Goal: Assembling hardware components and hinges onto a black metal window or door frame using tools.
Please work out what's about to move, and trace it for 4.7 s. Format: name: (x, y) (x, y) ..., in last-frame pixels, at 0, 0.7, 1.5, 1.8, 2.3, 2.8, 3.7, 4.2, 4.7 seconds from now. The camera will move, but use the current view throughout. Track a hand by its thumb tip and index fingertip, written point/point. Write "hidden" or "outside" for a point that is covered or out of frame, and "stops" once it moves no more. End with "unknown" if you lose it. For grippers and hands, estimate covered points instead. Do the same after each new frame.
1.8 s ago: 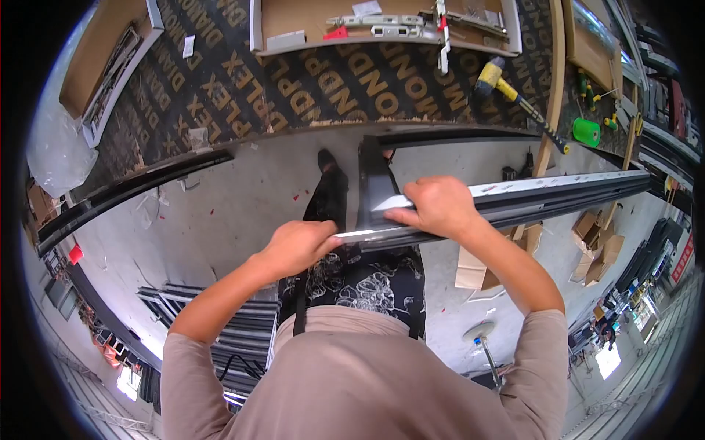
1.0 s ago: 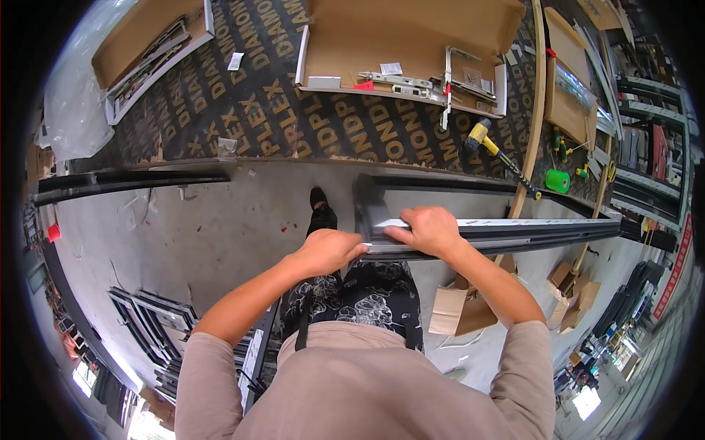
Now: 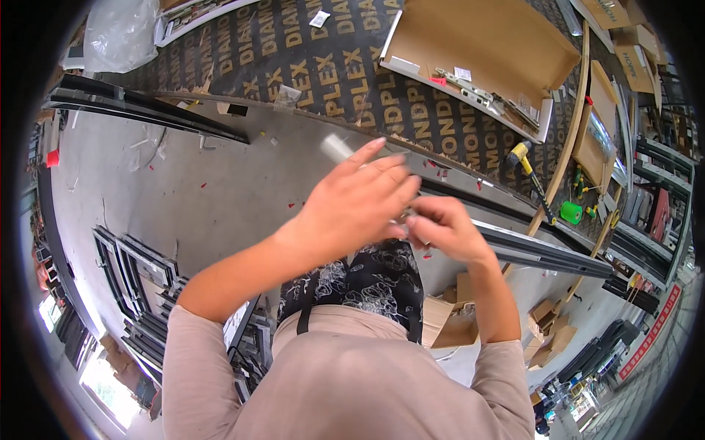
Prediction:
black metal window frame: (501, 244) (484, 238) (481, 233) (480, 232) (480, 233) (479, 233) (477, 234) (479, 235) (491, 240)
L-shaped metal corner fitting with red clip: (369, 176) (335, 208) (346, 206) (346, 206) (348, 210) (350, 212) (355, 205) (391, 213) (390, 213)
flat silver connecting rod: (396, 228) (394, 231) (387, 241) (386, 240) (387, 241) (393, 241) (399, 238) hidden hidden
left hand: (398, 229)/(408, 188) (346, 234)/(332, 225) (345, 237)/(333, 225) (344, 235)/(332, 223) (347, 238)/(332, 227) (348, 236)/(333, 225) (358, 232)/(338, 220) (378, 248)/(375, 232) (371, 239)/(369, 230)
right hand: (408, 220)/(403, 226) (438, 220)/(442, 212) (435, 227)/(438, 215) (434, 228)/(437, 215) (434, 227)/(436, 215) (435, 226)/(438, 213) (422, 251)/(425, 200) (416, 253)/(427, 204) (437, 265)/(446, 211)

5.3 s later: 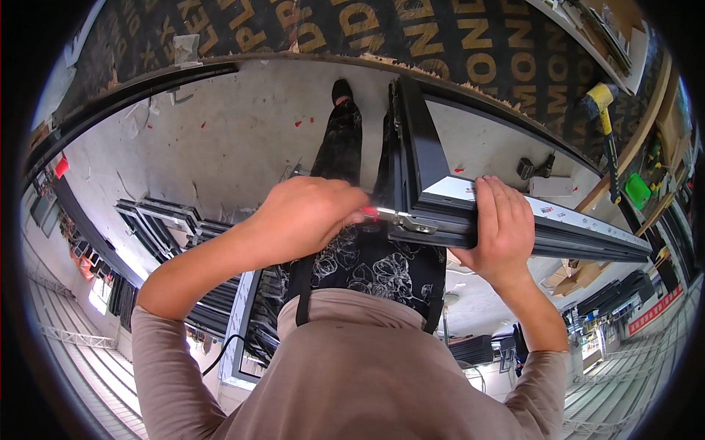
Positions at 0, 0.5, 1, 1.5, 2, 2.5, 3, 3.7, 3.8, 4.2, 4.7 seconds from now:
L-shaped metal corner fitting with red clip: (366, 212) (381, 216) (370, 212) (383, 212) (388, 212) (395, 209) (407, 208) (387, 206) stops
left hand: (357, 220)/(356, 209) (373, 220)/(364, 214) (364, 219)/(331, 213) (379, 215)/(348, 212) (381, 217)/(349, 214) (390, 212)/(359, 208) (399, 208)/(369, 202) (289, 90)/(333, 96) (253, 88)/(287, 94) (293, 90)/(319, 93) (299, 90)/(321, 93)
right hand: (458, 241)/(480, 181) (460, 238)/(484, 179) (454, 237)/(478, 178) (461, 237)/(487, 180) (460, 232)/(491, 179) (461, 225)/(498, 177) (468, 221)/(502, 179) (470, 221)/(502, 178) (466, 223)/(501, 178) (460, 225)/(496, 180) (457, 230)/(494, 185)

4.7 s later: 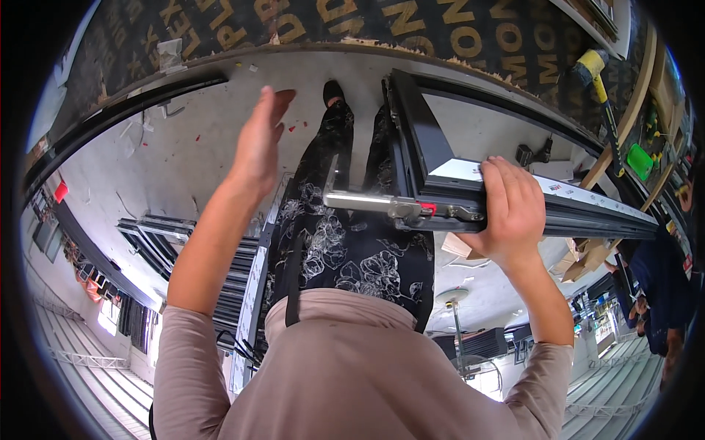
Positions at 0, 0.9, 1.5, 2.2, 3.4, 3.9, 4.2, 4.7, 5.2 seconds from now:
black metal window frame: (548, 209) (546, 206) (527, 206) (528, 208) (532, 208) (523, 207) (520, 210) (512, 202) (524, 174)
L-shaped metal corner fitting with red clip: (397, 206) (384, 202) (406, 201) (409, 206) (423, 210) (414, 208) (409, 211) (392, 204) (387, 185)
left hand: (273, 86)/(299, 90) (369, 210)/(346, 200) (392, 206)/(372, 195) (307, 99)/(343, 115) (308, 95)/(347, 103) (346, 96)/(365, 109) (344, 109)/(367, 129) (310, 104)/(340, 111) (384, 220)/(391, 209)
right hand: (455, 218)/(489, 165) (451, 212)/(484, 164) (432, 230)/(429, 216) (432, 236)/(425, 223) (427, 240)/(421, 229) (533, 214)/(547, 179) (524, 217)/(542, 182) (507, 222)/(529, 176) (602, 137)/(627, 108)

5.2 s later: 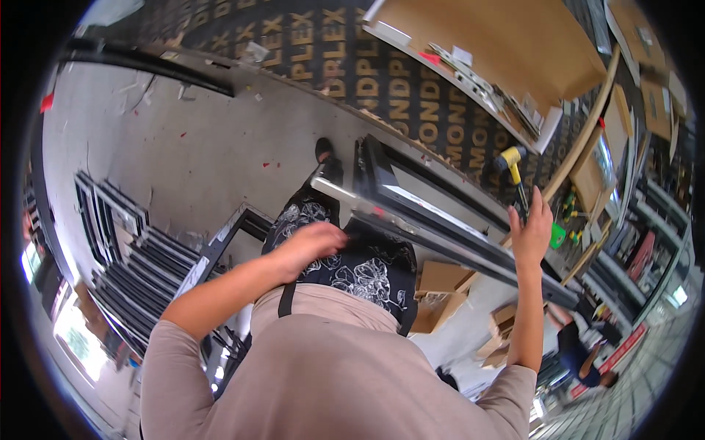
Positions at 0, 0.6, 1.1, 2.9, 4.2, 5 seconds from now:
black metal window frame: (446, 233) (445, 234) (451, 225) (459, 219) (452, 228) (424, 233)
L-shaped metal corner fitting with red clip: (361, 203) (361, 203) (361, 203) (361, 203) (361, 203) (375, 215)
yellow and black mallet: (517, 179) (510, 170) (268, 91) (293, 135) (374, 98) (395, 171)
left hand: (337, 240)/(343, 236) (402, 227)/(394, 211) (423, 231)/(417, 213) (440, 232)/(423, 208) (421, 234)/(412, 209) (370, 232)/(358, 227)
right hand: (511, 211)/(534, 189) (524, 205)/(524, 182) (309, 94)/(305, 81) (291, 114)/(310, 94) (403, 140)/(426, 148) (410, 222)/(422, 223)

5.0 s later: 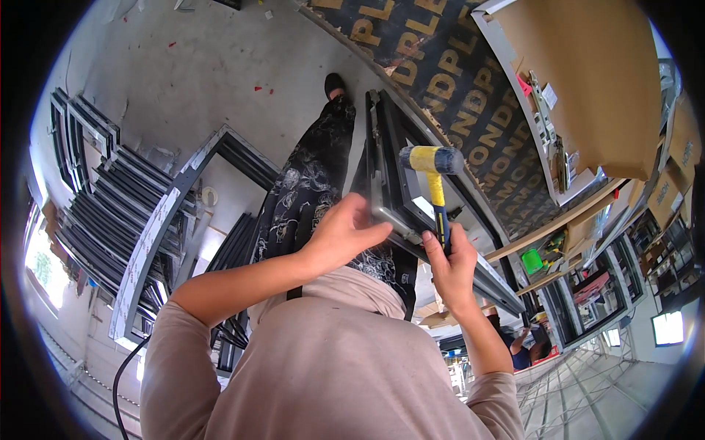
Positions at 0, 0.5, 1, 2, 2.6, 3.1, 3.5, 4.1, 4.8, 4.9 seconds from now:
black metal window frame: (427, 233) (454, 253) (436, 242) (430, 241) (430, 238) (433, 240) (422, 241) (436, 252) (442, 272) (439, 269)
yellow and black mallet: (436, 192) (433, 202) (458, 201) (452, 195) (453, 196) (453, 196) (437, 176) (386, 160) (372, 187) (363, 164)
left hand: (382, 228)/(368, 216) (365, 213)/(366, 215) (358, 184)/(364, 171) (367, 168)/(369, 178) (364, 146)/(369, 142) (371, 145)/(370, 141) (375, 146)/(372, 142) (373, 151)/(372, 145) (361, 152)/(364, 144) (361, 155)/(363, 147)
right hand: (426, 233)/(435, 235) (418, 235)/(428, 232) (439, 233)/(450, 227) (432, 234)/(447, 223) (434, 234)/(446, 224) (436, 233)/(448, 222) (445, 221)/(460, 205) (456, 186)/(441, 158) (436, 205)/(427, 188) (423, 191)/(415, 172)

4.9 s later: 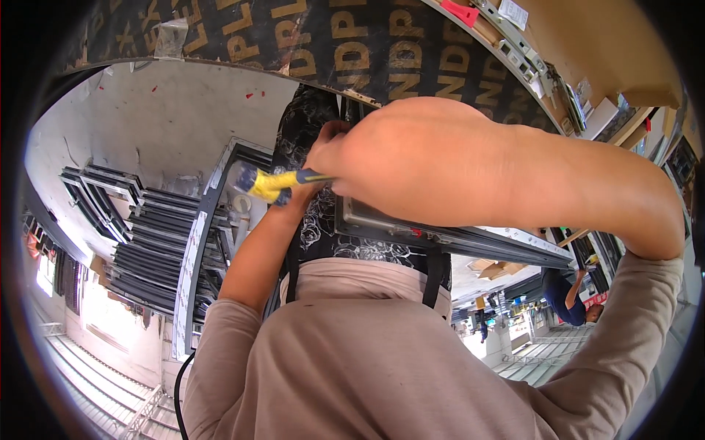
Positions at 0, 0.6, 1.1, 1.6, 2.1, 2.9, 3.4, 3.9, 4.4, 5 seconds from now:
black metal window frame: (457, 238) (446, 229) (442, 228) (443, 228) (444, 224) (443, 221) (448, 222) (448, 229) (455, 221) (467, 213)
yellow and black mallet: (292, 179) (317, 151) (326, 137) (313, 171) (327, 178) (593, 139) (571, 114) (583, 121) (583, 113) (581, 101)
left hand: (346, 138)/(349, 128) (346, 138)/(347, 128) (348, 134)/(353, 133) (346, 145)/(345, 131) (345, 147)/(342, 130) (332, 189)/(338, 197) (341, 191)/(348, 201) (356, 203)/(365, 211) (378, 205)/(385, 214) (388, 195)/(396, 199)
right hand: (366, 187)/(359, 165) (376, 168)/(370, 158) (385, 156)/(374, 138) (381, 184)/(347, 157) (412, 193)/(375, 159) (573, 169)/(585, 155) (550, 143)/(569, 137) (548, 129)/(578, 139) (547, 126)/(576, 136) (545, 115)/(574, 124)

